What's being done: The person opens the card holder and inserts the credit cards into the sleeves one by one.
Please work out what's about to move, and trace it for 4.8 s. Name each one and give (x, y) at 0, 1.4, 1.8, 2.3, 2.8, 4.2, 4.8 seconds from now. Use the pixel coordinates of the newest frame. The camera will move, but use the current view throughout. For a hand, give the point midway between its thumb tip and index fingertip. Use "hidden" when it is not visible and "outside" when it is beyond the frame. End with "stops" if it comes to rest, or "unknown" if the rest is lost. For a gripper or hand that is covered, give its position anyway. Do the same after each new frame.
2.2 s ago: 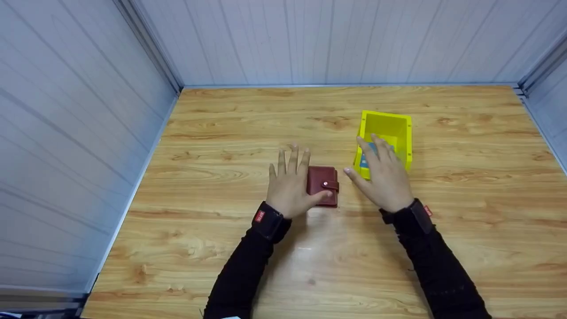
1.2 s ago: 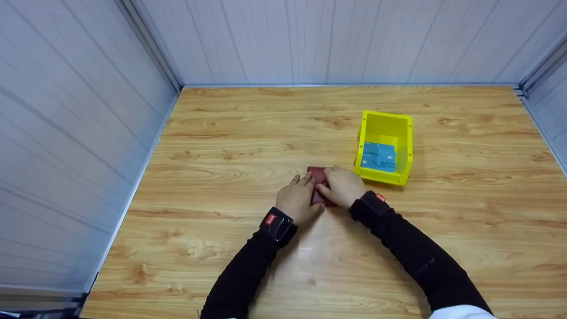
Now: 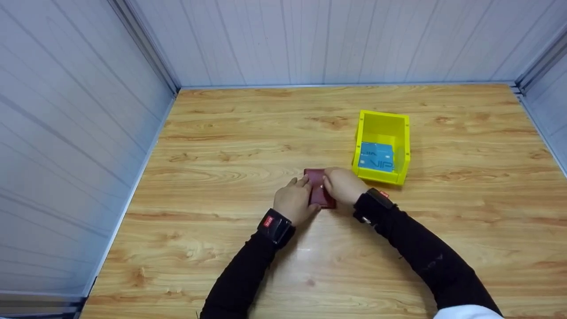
left hand: (312, 192) (334, 198) (320, 188) (298, 186) (301, 192) unknown
right hand: (322, 179) (349, 188) (351, 187) (352, 188) (352, 188) (362, 151) (367, 157)

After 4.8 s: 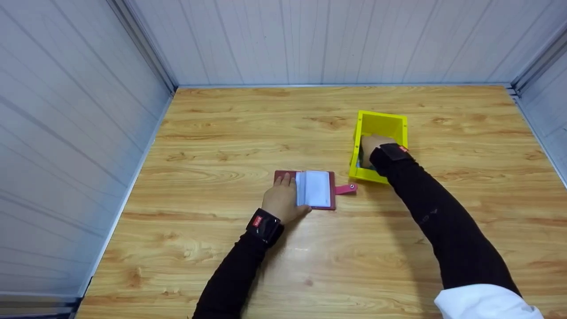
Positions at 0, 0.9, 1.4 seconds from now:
blue VIP credit card: (371, 157) (375, 155) (370, 133)
right hand: (364, 157) (370, 152) (374, 127)

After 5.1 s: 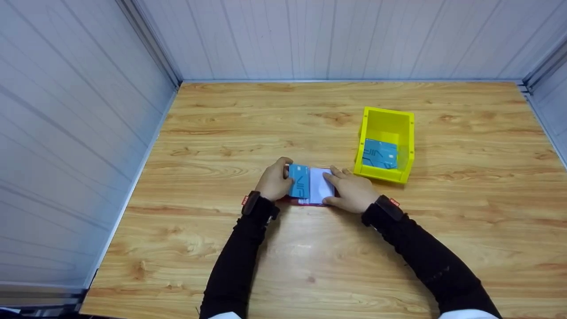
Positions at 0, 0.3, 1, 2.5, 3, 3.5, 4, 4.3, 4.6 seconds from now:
blue VIP credit card: (299, 181) (300, 181) (303, 184) (315, 185) (320, 186) stops
left hand: (289, 168) (290, 168) (293, 172) (304, 174) (308, 175) (305, 182) stops

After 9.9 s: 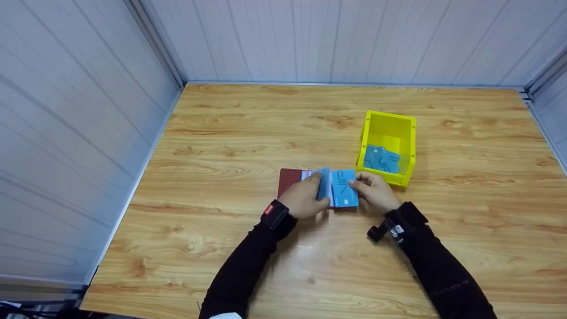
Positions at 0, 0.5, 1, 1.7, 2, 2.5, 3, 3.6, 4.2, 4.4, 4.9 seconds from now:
blue VIP credit card: (323, 183) (302, 184) (298, 186) (297, 186) (296, 186) (295, 185) hidden hidden hidden hidden hidden
blue VIP credit card: (345, 189) (344, 189) (341, 187) (323, 175) (320, 183) (316, 186) (311, 187) (309, 185) (302, 185) stops
left hand: (322, 183) (300, 173) (292, 176) (288, 176) (286, 172) (285, 172) (285, 173) (286, 173) stops
right hand: (346, 181) (346, 181) (345, 181) (327, 169) (323, 178) (319, 182) (316, 183) (316, 183) (311, 182) stops

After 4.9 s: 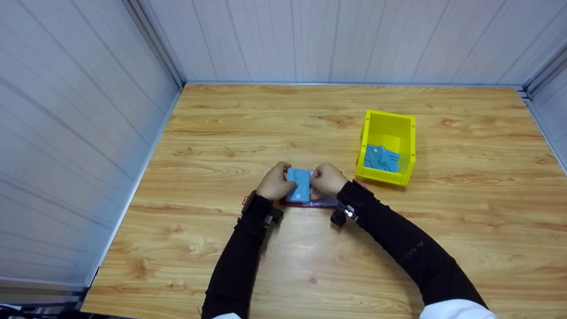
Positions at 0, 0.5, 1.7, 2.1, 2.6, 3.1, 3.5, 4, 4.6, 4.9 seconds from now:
blue VIP credit card: (382, 159) (382, 159) (382, 159) (382, 159) (370, 156) (369, 155) (369, 155) (369, 155) (378, 153) (380, 147)
left hand: (290, 173) (290, 177) (307, 187) (306, 187) unknown
right hand: (308, 182) (316, 181) (378, 134) (374, 148) (374, 156) (373, 154) (373, 154) (373, 154) (379, 145) (386, 138)

